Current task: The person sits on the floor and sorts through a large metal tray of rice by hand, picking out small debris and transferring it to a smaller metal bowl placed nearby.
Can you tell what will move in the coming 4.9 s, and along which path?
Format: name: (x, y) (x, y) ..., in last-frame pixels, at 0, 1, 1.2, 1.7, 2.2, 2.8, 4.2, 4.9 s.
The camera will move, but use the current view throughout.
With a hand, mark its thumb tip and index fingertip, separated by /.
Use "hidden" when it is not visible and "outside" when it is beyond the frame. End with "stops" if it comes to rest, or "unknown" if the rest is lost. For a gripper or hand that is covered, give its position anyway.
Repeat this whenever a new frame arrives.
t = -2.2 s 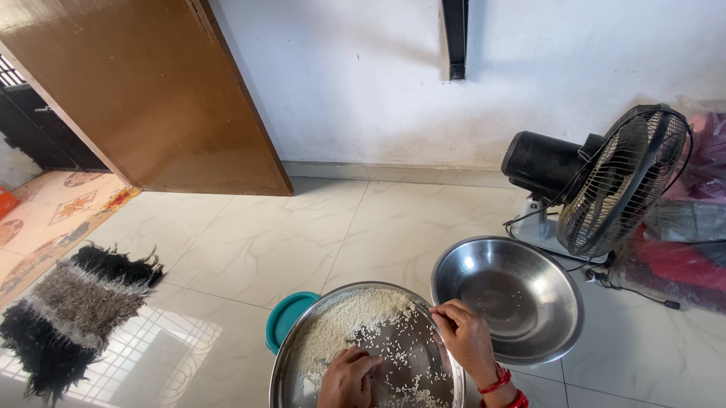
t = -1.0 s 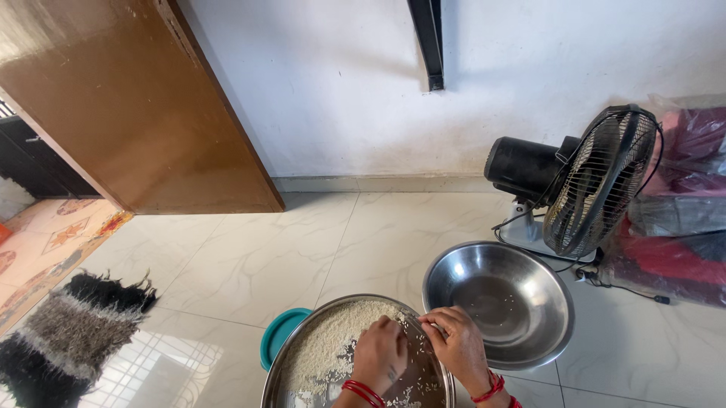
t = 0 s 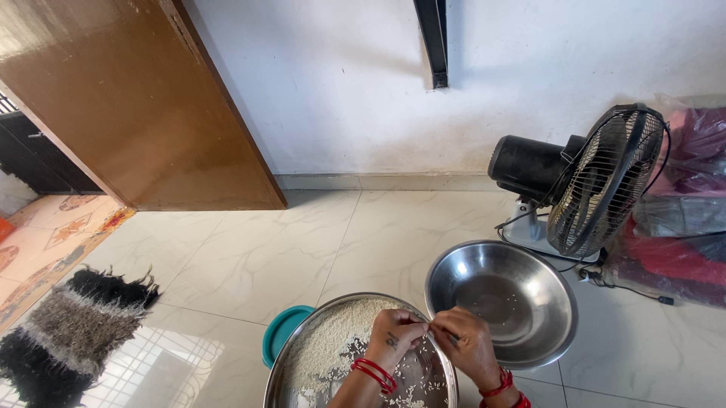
left hand: (425, 326)/(426, 328) (381, 370)/(392, 367) (372, 367)/(382, 369) (372, 383)/(387, 376) (386, 359)/(386, 366) (391, 337)/(393, 347) (366, 370)/(371, 362) (406, 370)/(415, 368)
right hand: (434, 325)/(434, 322) (409, 338)/(402, 330) (411, 335)/(405, 329) (416, 332)/(412, 327) (416, 333)/(410, 326) (410, 347)/(403, 332) (462, 303)/(462, 297) (423, 324)/(421, 321)

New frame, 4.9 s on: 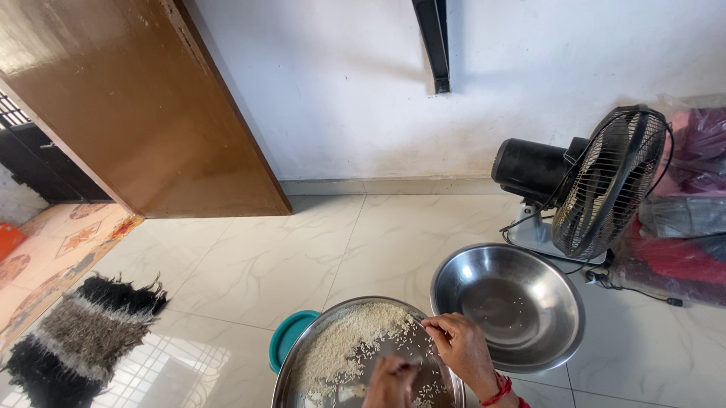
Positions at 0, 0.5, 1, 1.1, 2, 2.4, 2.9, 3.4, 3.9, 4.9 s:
left hand: (413, 374)/(421, 372) (445, 384)/(444, 355) (396, 364)/(401, 357) (389, 340)/(395, 334) (382, 369)/(391, 368) (386, 383)/(395, 380) (377, 390)/(389, 385) (388, 389)/(393, 390) (399, 385)/(396, 389) (425, 326)/(425, 325)
right hand: (428, 327)/(427, 324) (427, 330)/(423, 327) (425, 330)/(422, 328) (425, 331)/(423, 327) (425, 332)/(424, 328) (426, 331)/(423, 327) (425, 331)/(423, 327) (425, 331)/(423, 328) (426, 330)/(423, 328) (450, 309)/(422, 308)

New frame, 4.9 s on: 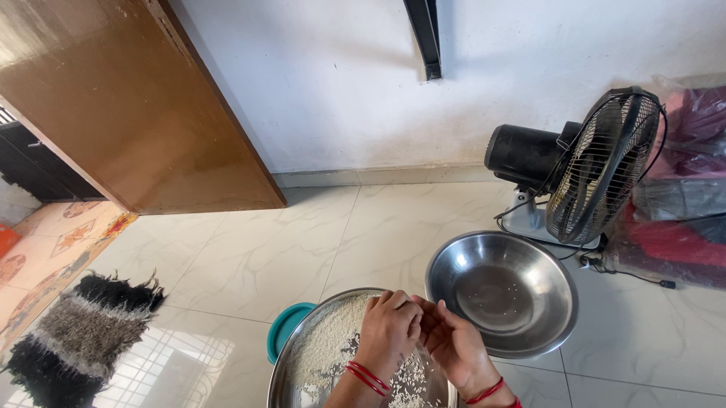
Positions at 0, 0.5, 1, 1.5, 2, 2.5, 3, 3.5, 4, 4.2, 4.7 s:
left hand: (416, 316)/(416, 316) (379, 339)/(379, 341) (399, 382)/(405, 371) (402, 368)/(410, 367) (395, 364)/(398, 367) (401, 360)/(404, 362) (393, 366)/(399, 360) (396, 372)/(396, 369) (404, 322)/(406, 317) (413, 320)/(414, 313) (388, 340)/(388, 345)
right hand: (441, 299)/(413, 299) (515, 284)/(503, 282) (486, 281)/(488, 271) (428, 310)/(417, 303) (424, 313)/(414, 307) (422, 315)/(412, 309) (424, 314)/(413, 309) (423, 315)/(413, 309) (437, 301)/(412, 300) (443, 297)/(417, 298) (500, 280)/(487, 280)

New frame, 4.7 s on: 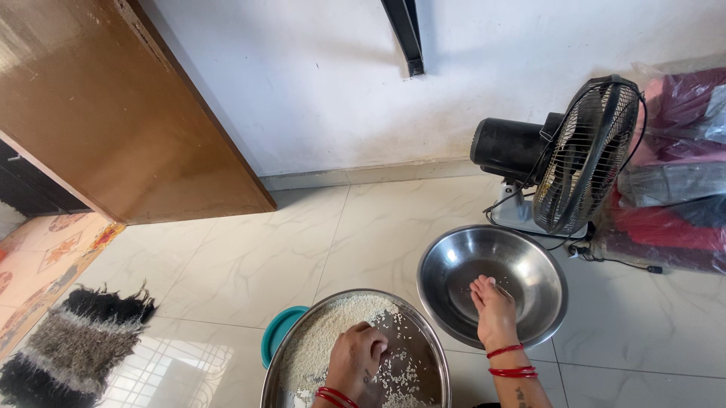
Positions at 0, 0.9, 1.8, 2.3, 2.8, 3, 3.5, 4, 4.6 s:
left hand: (382, 340)/(382, 345) (366, 376)/(381, 375) (385, 373)/(385, 372) (379, 376)/(385, 375) (386, 379)/(387, 380) (392, 374)/(389, 373) (378, 361)/(378, 363) (389, 376)/(385, 374) (396, 330)/(393, 329)
right hand: (491, 274)/(479, 274) (440, 292)/(430, 288) (414, 316)/(403, 312) (416, 315)/(406, 310) (415, 316)/(405, 311) (415, 316)/(405, 311) (414, 312)/(402, 299) (415, 312)/(405, 299) (419, 306)/(396, 302)

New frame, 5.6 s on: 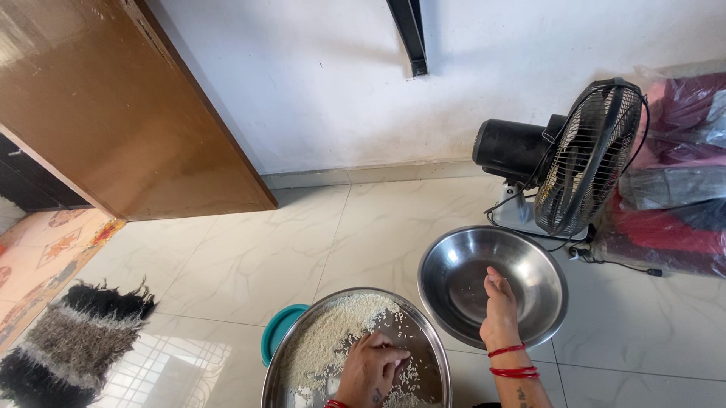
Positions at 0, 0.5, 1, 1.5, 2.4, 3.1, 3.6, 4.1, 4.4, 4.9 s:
left hand: (392, 360)/(403, 358) (378, 357)/(387, 356) (391, 358)/(403, 353) (400, 356)/(400, 360) (401, 307)/(408, 308) (391, 380)/(392, 386) (392, 378)/(390, 376) (399, 375)/(398, 378) (401, 380)/(400, 380) (396, 374)/(397, 378)
right hand: (488, 278)/(488, 267) (451, 286)/(438, 281) (416, 312)/(404, 307) (417, 310)/(404, 306) (469, 284)/(445, 283) (479, 271)/(477, 263) (485, 285)/(483, 266) (473, 280)/(473, 265) (457, 284)/(456, 267) (432, 300)/(424, 281)

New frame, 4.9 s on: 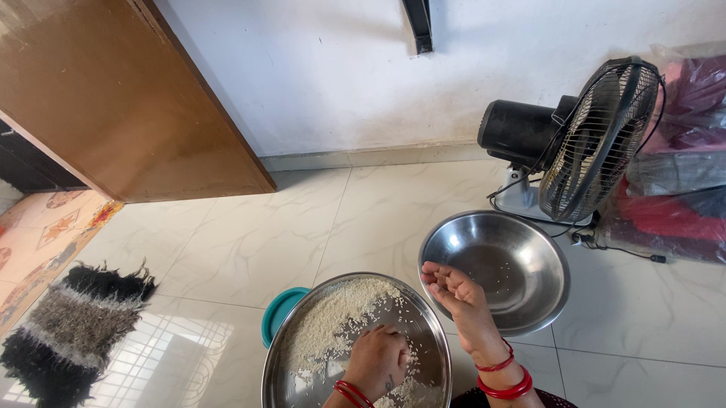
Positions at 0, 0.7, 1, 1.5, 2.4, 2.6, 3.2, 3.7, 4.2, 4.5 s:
left hand: (397, 360)/(398, 364) (393, 363)/(402, 359) (396, 366)/(400, 357) (395, 342)/(395, 343) (404, 309)/(406, 306) (380, 331)/(383, 327) (362, 358)/(367, 353) (386, 382)/(387, 392) (352, 370)/(371, 357) (354, 364)/(366, 360)
right hand: (434, 287)/(427, 268) (438, 285)/(430, 266) (438, 285)/(430, 266) (439, 281)/(429, 265) (456, 279)/(416, 278) (504, 260)/(474, 254) (486, 261)/(482, 254) (400, 318)/(392, 312) (406, 313)/(399, 309) (414, 312)/(401, 308)

